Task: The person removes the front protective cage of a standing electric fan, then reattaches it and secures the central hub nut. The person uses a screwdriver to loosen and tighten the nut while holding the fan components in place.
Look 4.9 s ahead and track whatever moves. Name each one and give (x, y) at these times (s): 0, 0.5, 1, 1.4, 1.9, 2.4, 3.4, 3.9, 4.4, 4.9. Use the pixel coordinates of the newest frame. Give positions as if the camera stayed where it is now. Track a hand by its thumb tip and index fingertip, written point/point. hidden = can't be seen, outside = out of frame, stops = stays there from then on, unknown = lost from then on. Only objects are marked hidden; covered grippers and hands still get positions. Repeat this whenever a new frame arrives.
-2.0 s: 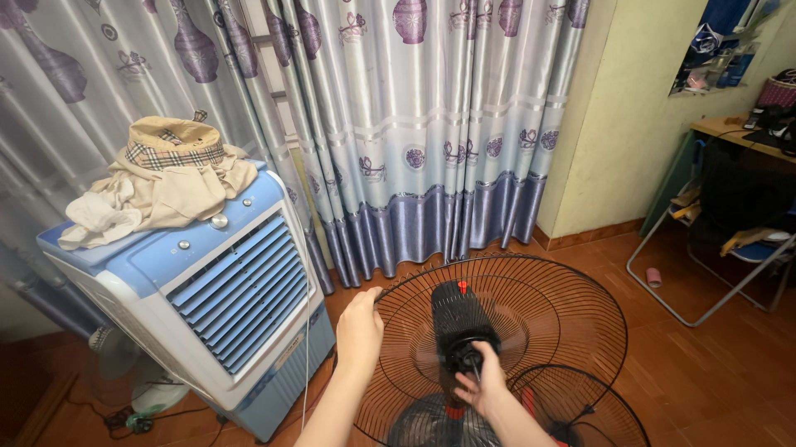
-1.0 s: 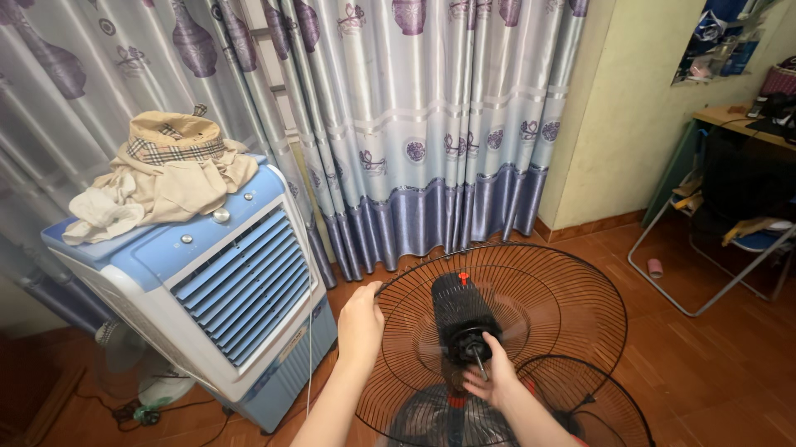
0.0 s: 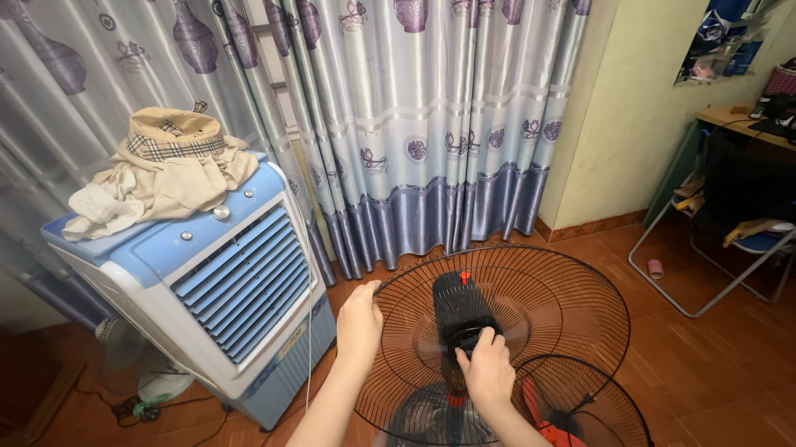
right hand: (457, 352)/(486, 342) (476, 331)/(474, 350) (460, 345)/(485, 357) (458, 352)/(495, 345) (471, 332)/(482, 359) (469, 338)/(476, 357) (478, 334)/(471, 353) (457, 341)/(494, 342) (482, 330)/(481, 350) (481, 334)/(473, 361)

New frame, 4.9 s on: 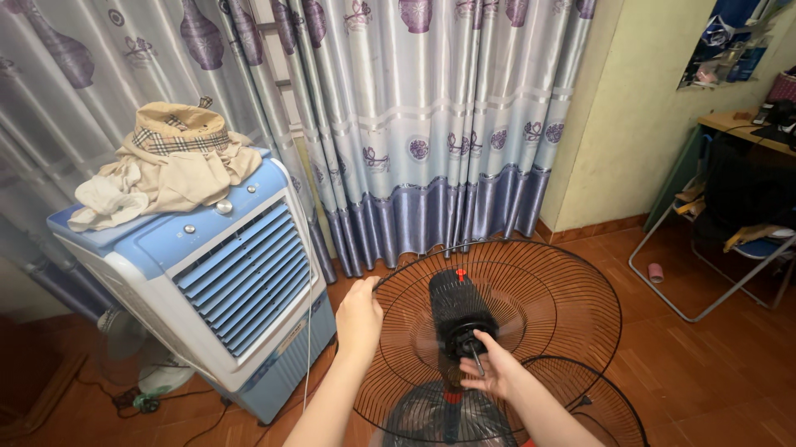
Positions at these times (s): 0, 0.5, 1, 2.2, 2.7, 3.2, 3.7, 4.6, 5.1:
large black wire fan guard: (485, 340) (487, 342) (488, 340) (488, 341) (487, 339) (487, 341) (483, 350) (512, 379) (478, 361)
black plastic hub nut: (470, 343) (471, 341) (468, 343) (472, 344) (476, 341) (478, 346) (482, 358) (545, 374) (597, 316)
left hand: (370, 296)/(375, 280) (370, 297)/(375, 280) (371, 297)/(377, 281) (373, 299)/(379, 282) (374, 294)/(379, 281) (374, 301)/(382, 285) (378, 303)/(384, 291) (360, 333)/(367, 326) (319, 406)/(326, 392)
right hand: (478, 331)/(469, 358) (461, 339)/(475, 352) (476, 330)/(469, 357) (469, 332)/(484, 351) (463, 355)/(498, 339) (469, 364)/(493, 334) (473, 374)/(492, 341) (532, 389)/(549, 355) (583, 331)/(607, 302)

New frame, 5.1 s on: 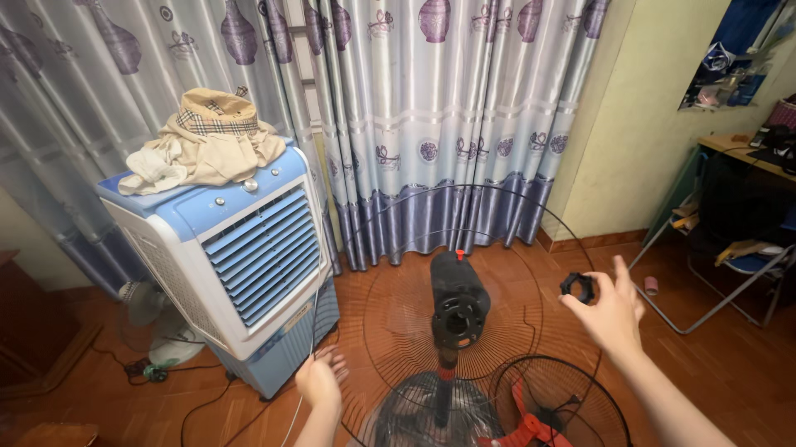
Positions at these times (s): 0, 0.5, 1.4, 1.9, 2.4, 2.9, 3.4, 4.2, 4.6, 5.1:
large black wire fan guard: (470, 323) (454, 307) (486, 312) (480, 311) (476, 315) (470, 316) (475, 315) (472, 303) (473, 302) (468, 306)
black plastic hub nut: (577, 288) (561, 251) (498, 243) (515, 248) (539, 208) (510, 213) (487, 213) (482, 202) (487, 203) (484, 210)
left hand: (326, 356)/(333, 346) (334, 376)/(342, 364) (422, 282)/(364, 242) (453, 222)/(461, 216) (429, 227)/(439, 218) (412, 240)/(420, 230) (395, 248)/(398, 239) (467, 345)/(467, 323) (480, 326)/(456, 324) (469, 328)/(467, 345)
right hand: (564, 300)/(587, 277) (542, 262)/(571, 240) (494, 261)/(502, 220) (516, 272)/(523, 229) (538, 197)/(529, 223) (504, 199)/(507, 227) (480, 199)/(488, 225) (473, 190)/(486, 213) (476, 190)/(482, 223) (473, 199)/(478, 226)

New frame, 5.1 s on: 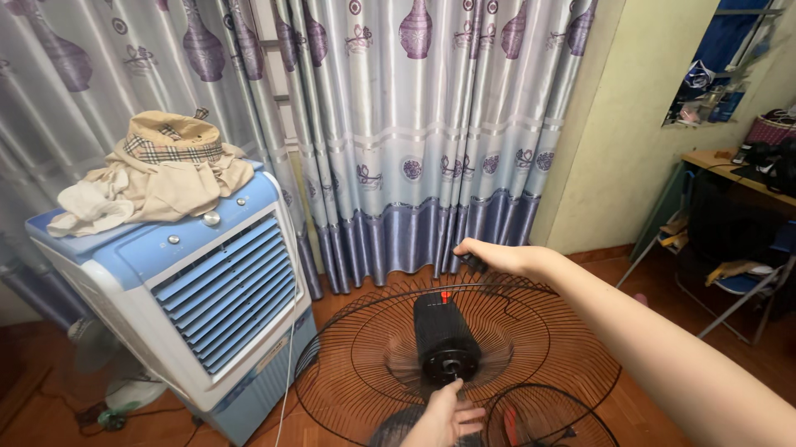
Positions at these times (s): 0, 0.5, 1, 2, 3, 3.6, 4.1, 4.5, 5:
large black wire fan guard: (456, 361) (449, 364) (455, 374) (471, 393) (442, 376) (448, 361) (450, 351) (454, 349) (453, 345)
black plastic hub nut: (471, 260) (467, 267) (475, 272) (485, 284) (457, 277) (456, 264) (451, 255) (459, 255) (447, 255)
left hand: (458, 378)/(456, 395) (440, 365)/(445, 389) (446, 379)/(462, 406) (463, 392)/(481, 413) (451, 375)/(457, 397) (444, 359)/(445, 377) (445, 355)/(443, 378) (460, 360)/(449, 388) (458, 356)/(452, 379)
right hand: (459, 249)/(465, 276) (455, 256)/(459, 264) (461, 261)/(466, 278) (473, 272)/(471, 282) (450, 264)/(444, 269) (445, 253)/(446, 263) (435, 247)/(445, 257) (444, 245)/(460, 267) (434, 245)/(434, 251)

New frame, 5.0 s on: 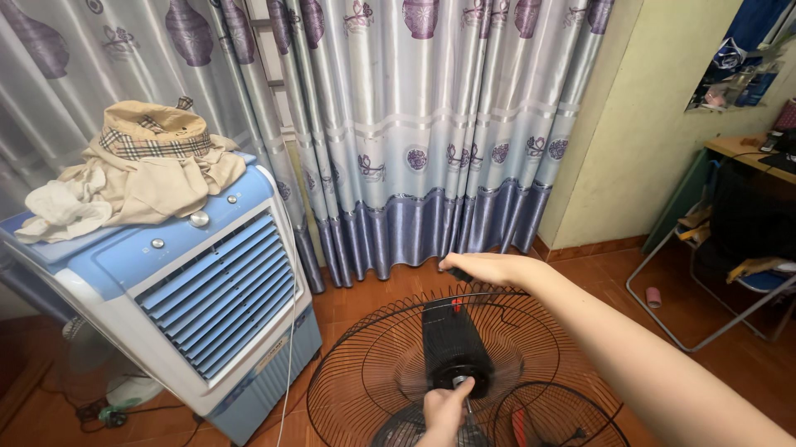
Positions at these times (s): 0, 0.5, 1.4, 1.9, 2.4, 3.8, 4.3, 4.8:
large black wire fan guard: (464, 371) (462, 373) (463, 382) (465, 387) (468, 389) (468, 371) (467, 376) (475, 384)
black plastic hub nut: (459, 273) (498, 230) (484, 408) (505, 440) (466, 428) hidden (485, 424) (482, 423)
left hand: (468, 378)/(461, 403) (459, 379)/(459, 391) (460, 383)/(445, 392) (458, 391)/(446, 400) (460, 388)/(450, 412) (436, 370)/(434, 352) (444, 312)/(425, 258) (466, 323)/(450, 317)
right hand: (444, 264)/(444, 266) (486, 234)/(498, 218) (478, 431)/(480, 374) (499, 427)/(493, 422) (454, 437)/(464, 420) (469, 406)/(458, 410) (462, 381)/(460, 408) (462, 381)/(456, 405)

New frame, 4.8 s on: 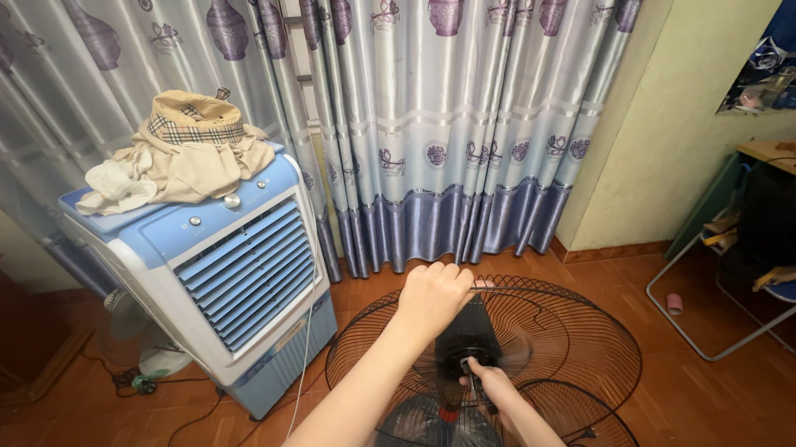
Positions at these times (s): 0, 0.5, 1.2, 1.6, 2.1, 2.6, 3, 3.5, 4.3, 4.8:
black plastic hub nut: (488, 397) (487, 393) (485, 386) (488, 396) (487, 393) (484, 393) (483, 394) (482, 395) (469, 372) (466, 368)
left hand: (473, 293)/(459, 286) (436, 263)/(415, 271) (444, 280)/(427, 278) (457, 278)/(430, 274) (443, 277)/(411, 274) (473, 267)/(442, 264) (461, 320)/(493, 289) (468, 375)/(469, 359) (459, 353)/(465, 376) (459, 348)/(472, 366)

